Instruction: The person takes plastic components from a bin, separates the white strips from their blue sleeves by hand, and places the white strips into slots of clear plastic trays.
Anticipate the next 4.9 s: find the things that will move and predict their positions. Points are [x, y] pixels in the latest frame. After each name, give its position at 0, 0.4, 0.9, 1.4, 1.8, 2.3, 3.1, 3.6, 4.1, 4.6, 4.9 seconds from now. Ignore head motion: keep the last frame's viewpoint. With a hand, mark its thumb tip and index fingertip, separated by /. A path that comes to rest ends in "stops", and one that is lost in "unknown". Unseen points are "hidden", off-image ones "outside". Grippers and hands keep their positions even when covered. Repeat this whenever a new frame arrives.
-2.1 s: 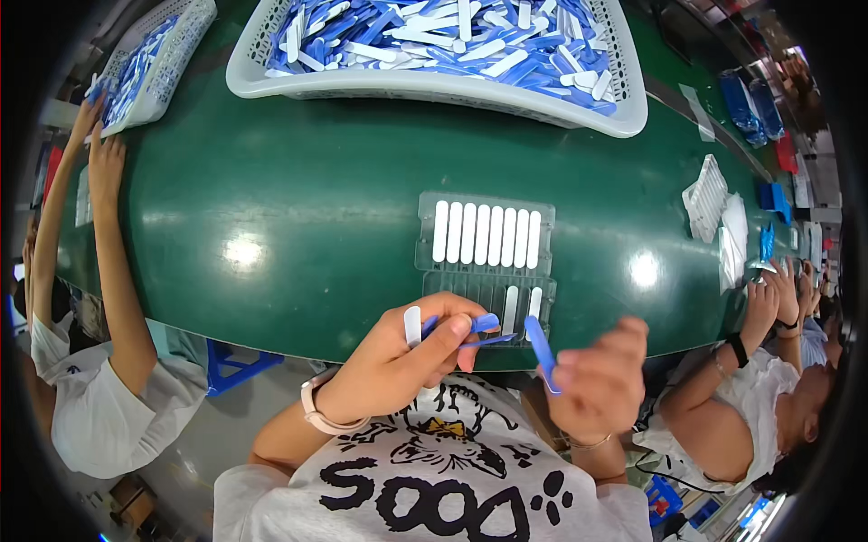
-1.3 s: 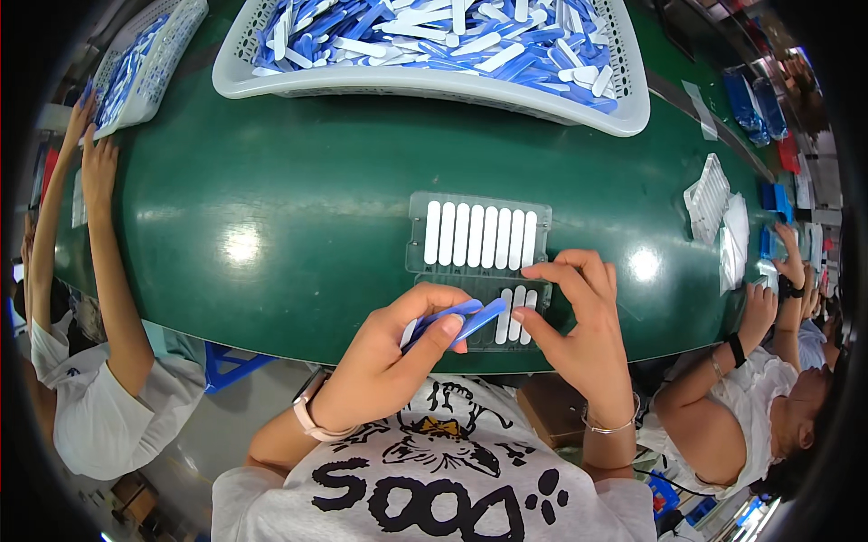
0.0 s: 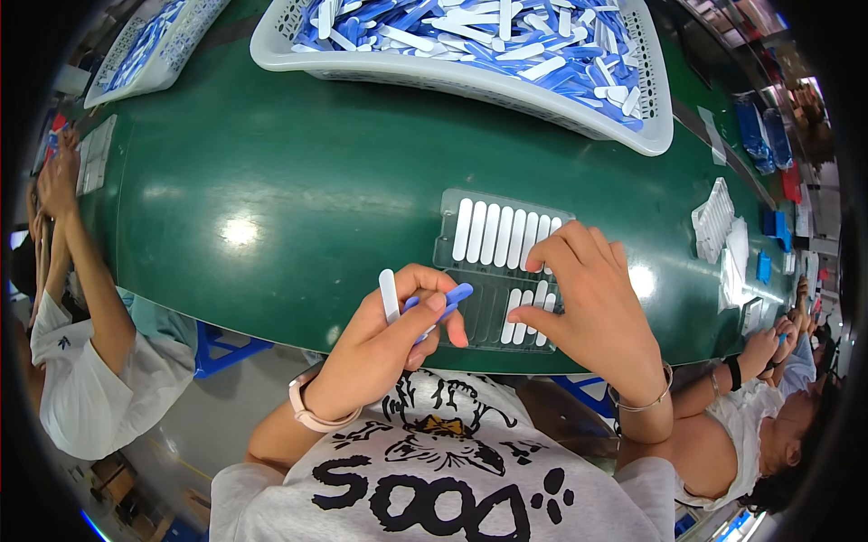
bunch of blue and white strips: [418, 306] [437, 304] [444, 321] [425, 322] [434, 321] [418, 321] [380, 309] [423, 317] [414, 330] [407, 344] [397, 330]
blue and white strip: hidden hidden [480, 317] [511, 312] [496, 318] stops
blue and white strip: hidden hidden hidden hidden hidden hidden hidden [424, 314] [481, 362] [556, 326] [505, 305]
left hand: [437, 294]/[455, 297] [454, 295]/[465, 299] [464, 313]/[473, 313] [445, 310]/[467, 298] [458, 315]/[475, 291] [460, 317]/[485, 316] [419, 295]/[426, 338] [462, 316]/[445, 354] [461, 321]/[468, 335] [432, 299]/[450, 319] [401, 277]/[440, 303]
right hand: [529, 311]/[538, 278] [546, 325]/[555, 276] [553, 295]/[564, 256] [524, 299]/[528, 293] [511, 308]/[514, 283] [504, 326]/[510, 319] [488, 303]/[498, 266] [513, 299]/[516, 258] [510, 381]/[501, 385] [548, 323]/[546, 326] [519, 302]/[498, 286]

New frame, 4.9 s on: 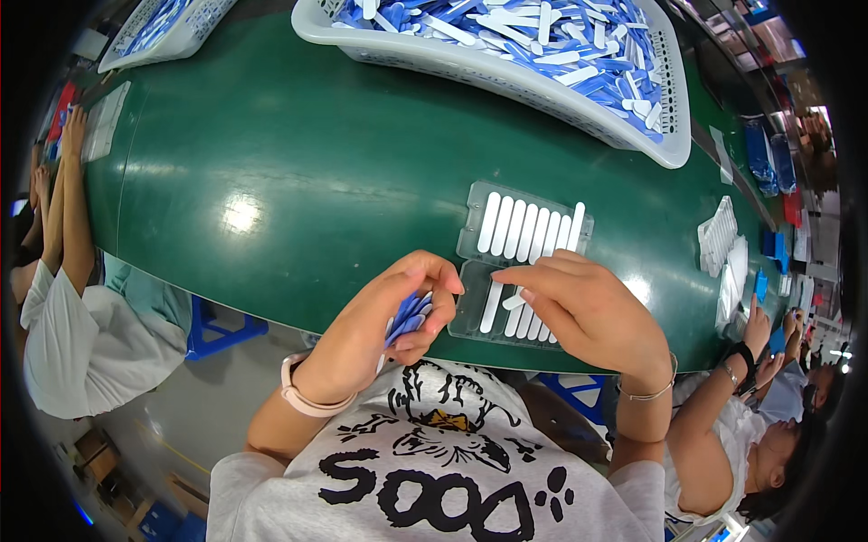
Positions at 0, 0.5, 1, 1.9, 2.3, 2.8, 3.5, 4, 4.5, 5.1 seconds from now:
bunch of blue and white strips: [410, 317] [406, 310] [431, 341] [365, 291] [368, 263] [414, 245] hidden hidden hidden hidden
blue and white strip: [517, 299] [504, 299] [603, 293] stops
blue and white strip: hidden [405, 292] [464, 313] [476, 299] [592, 292] stops
left hand: [418, 263]/[455, 293] [383, 221]/[451, 273] [444, 274]/[479, 327] [329, 202]/[384, 241] [405, 245]/[410, 259] [459, 260]/[447, 181] [467, 272]/[527, 177] [518, 286]/[546, 185] stops
right hand: [531, 298]/[512, 280] [507, 304]/[540, 252] [495, 297]/[503, 288] [484, 294]/[504, 264] [528, 284]/[563, 265] [530, 323]/[563, 273] [521, 327]/[580, 243] [555, 336]/[593, 277] [593, 345]/[620, 313] [631, 358]/[653, 336]

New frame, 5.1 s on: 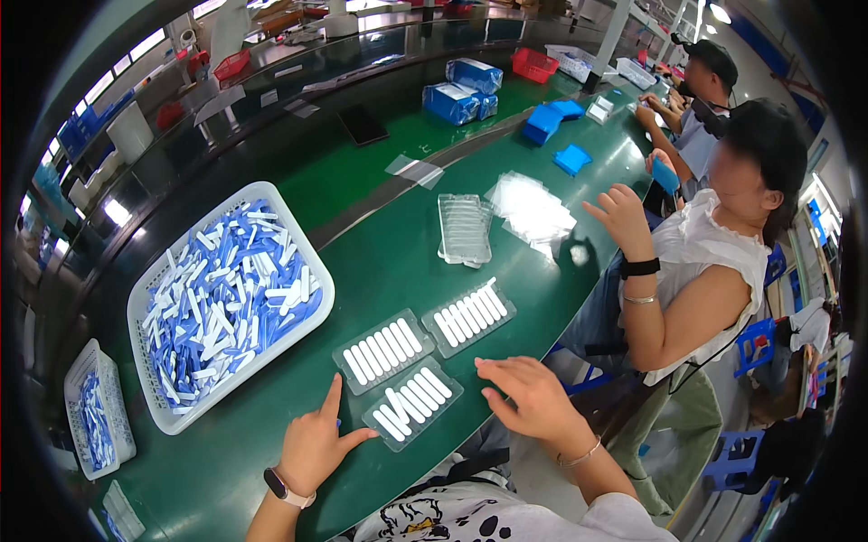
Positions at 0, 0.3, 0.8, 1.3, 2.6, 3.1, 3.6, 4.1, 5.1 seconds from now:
clear slotted plastic tray: [469, 317] [469, 317] [469, 317] [469, 317] [463, 323] [500, 356] [322, 487] [284, 481] [187, 492]
handful of blue and white strips: [469, 316] [469, 316] [469, 316] [469, 316] [462, 323] [500, 356] [324, 487] [284, 481] [181, 492]
left hand: [376, 438]/[330, 378] [378, 440]/[335, 381] [370, 421]/[350, 390] [401, 438]/[396, 406] [403, 435]/[384, 390] [399, 454]/[370, 411] [347, 529]/[304, 437] [280, 495]/[268, 448] [159, 437]/[194, 458]
right hand: [492, 391]/[484, 365] [494, 369]/[490, 353] [439, 424]/[426, 409] [431, 445]/[416, 420] [465, 359]/[464, 293] [502, 386]/[517, 321] [361, 511]/[322, 445] [310, 511]/[280, 446] [337, 464]/[313, 423]

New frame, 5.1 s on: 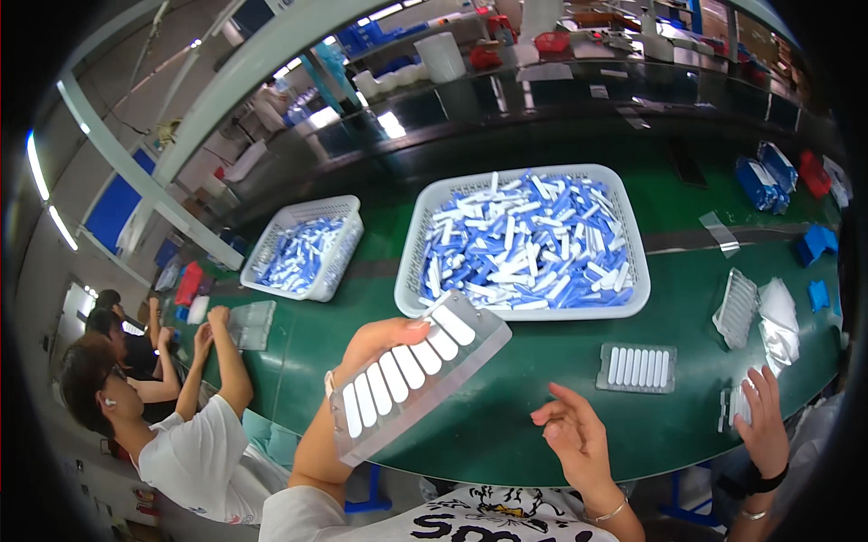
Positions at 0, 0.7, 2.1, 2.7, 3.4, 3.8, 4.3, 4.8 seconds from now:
bunch of blue and white strips: hidden hidden hidden hidden hidden [429, 366] [466, 389] [481, 382]
clear slotted plastic tray: [414, 373] [319, 355] [526, 399] [505, 392] [490, 381] [431, 370] [483, 411] [517, 403]
handful of blue and white strips: [407, 369] [326, 360] [536, 397] [509, 398] [493, 404] [504, 423] [575, 452] [588, 449]
left hand: [418, 313]/[441, 350] [309, 410]/[306, 415] [551, 412]/[532, 363] [523, 391]/[488, 364] [510, 380]/[476, 364] [406, 321]/[467, 352] [486, 370]/[494, 403] [512, 383]/[505, 365]
right hand: [543, 431]/[551, 387] [552, 425]/[559, 392] [547, 382]/[520, 352] [546, 372]/[509, 351] [515, 379]/[481, 372] [523, 388]/[483, 379] [602, 420]/[565, 411] [617, 421]/[580, 412]

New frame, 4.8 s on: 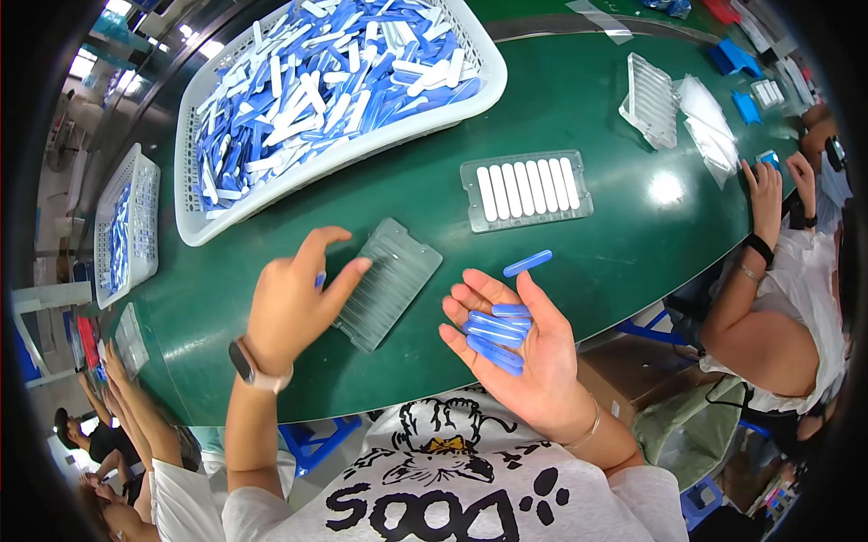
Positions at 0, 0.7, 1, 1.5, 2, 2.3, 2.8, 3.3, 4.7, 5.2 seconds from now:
bunch of blue and white strips: [319, 280] hidden hidden hidden hidden hidden hidden [427, 376] [403, 367] [407, 359]
handful of blue and white strips: [498, 336] [501, 325] [511, 319] [515, 324] [503, 358] [502, 353] [499, 346] [462, 361] [446, 371] [450, 371]
left hand: [359, 265]/[341, 244] [457, 347]/[494, 308] [452, 337]/[491, 304] [459, 345]/[501, 309] [477, 376]/[489, 347] [476, 365]/[484, 340] [486, 360]/[482, 337] [462, 358]/[468, 366] [438, 354]/[463, 377] [436, 356]/[464, 371]
right hand: [530, 272]/[468, 276] [530, 271]/[462, 258] [567, 264]/[472, 255] [596, 283]/[478, 256] [569, 328]/[461, 290] [558, 315]/[461, 287] [529, 309]/[459, 287] [476, 316]/[423, 288] [462, 353]/[462, 345] [451, 352]/[459, 335]

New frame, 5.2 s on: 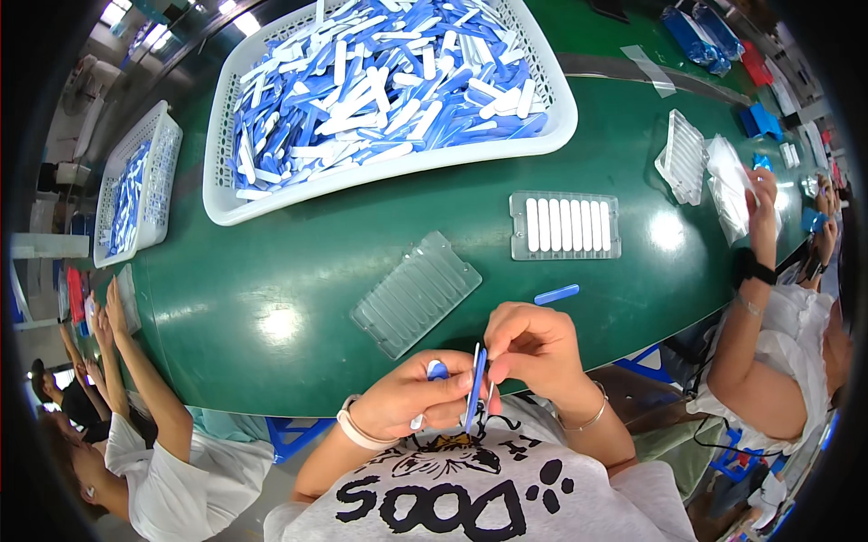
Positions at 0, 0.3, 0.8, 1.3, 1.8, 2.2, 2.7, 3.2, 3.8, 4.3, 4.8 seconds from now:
bunch of blue and white strips: [437, 371] [428, 370] [402, 357] [397, 363] [329, 353] [311, 344] [350, 375] [391, 385] [345, 380] [357, 379] [367, 376]
clear slotted plastic tray: [415, 294] [415, 294] [415, 294] [415, 294] [412, 294] [420, 294] [424, 299] [419, 323] stops
handful of blue and white strips: [477, 388] [468, 385] [456, 360] [444, 355] [368, 334] [350, 320] [396, 351] [433, 368] [380, 354] [394, 351] [403, 345]
blue and white strip: [556, 294] [556, 294] [556, 294] [539, 302] [537, 360] [540, 348] [470, 308] [460, 326] stops
blue and white strip: hidden hidden hidden hidden hidden hidden hidden [452, 364] [453, 356] [481, 333] [486, 299]
left hand: [466, 372]/[488, 388] [458, 372]/[482, 390] [447, 353]/[461, 364] [447, 363]/[453, 371] [373, 339]/[377, 337] [356, 325]/[360, 321] [399, 363]/[401, 360] [445, 387]/[438, 385] [395, 365]/[393, 355] [406, 362]/[403, 356] [407, 363]/[406, 352]
right hand: [481, 369]/[491, 355] [465, 374]/[452, 340] [469, 339]/[462, 328] [530, 319]/[537, 294] [544, 391]/[552, 358] [560, 350]/[558, 339] [474, 307]/[473, 267] [450, 379]/[461, 367] [485, 373]/[469, 369] [485, 313]/[486, 317] [483, 295]/[471, 288]

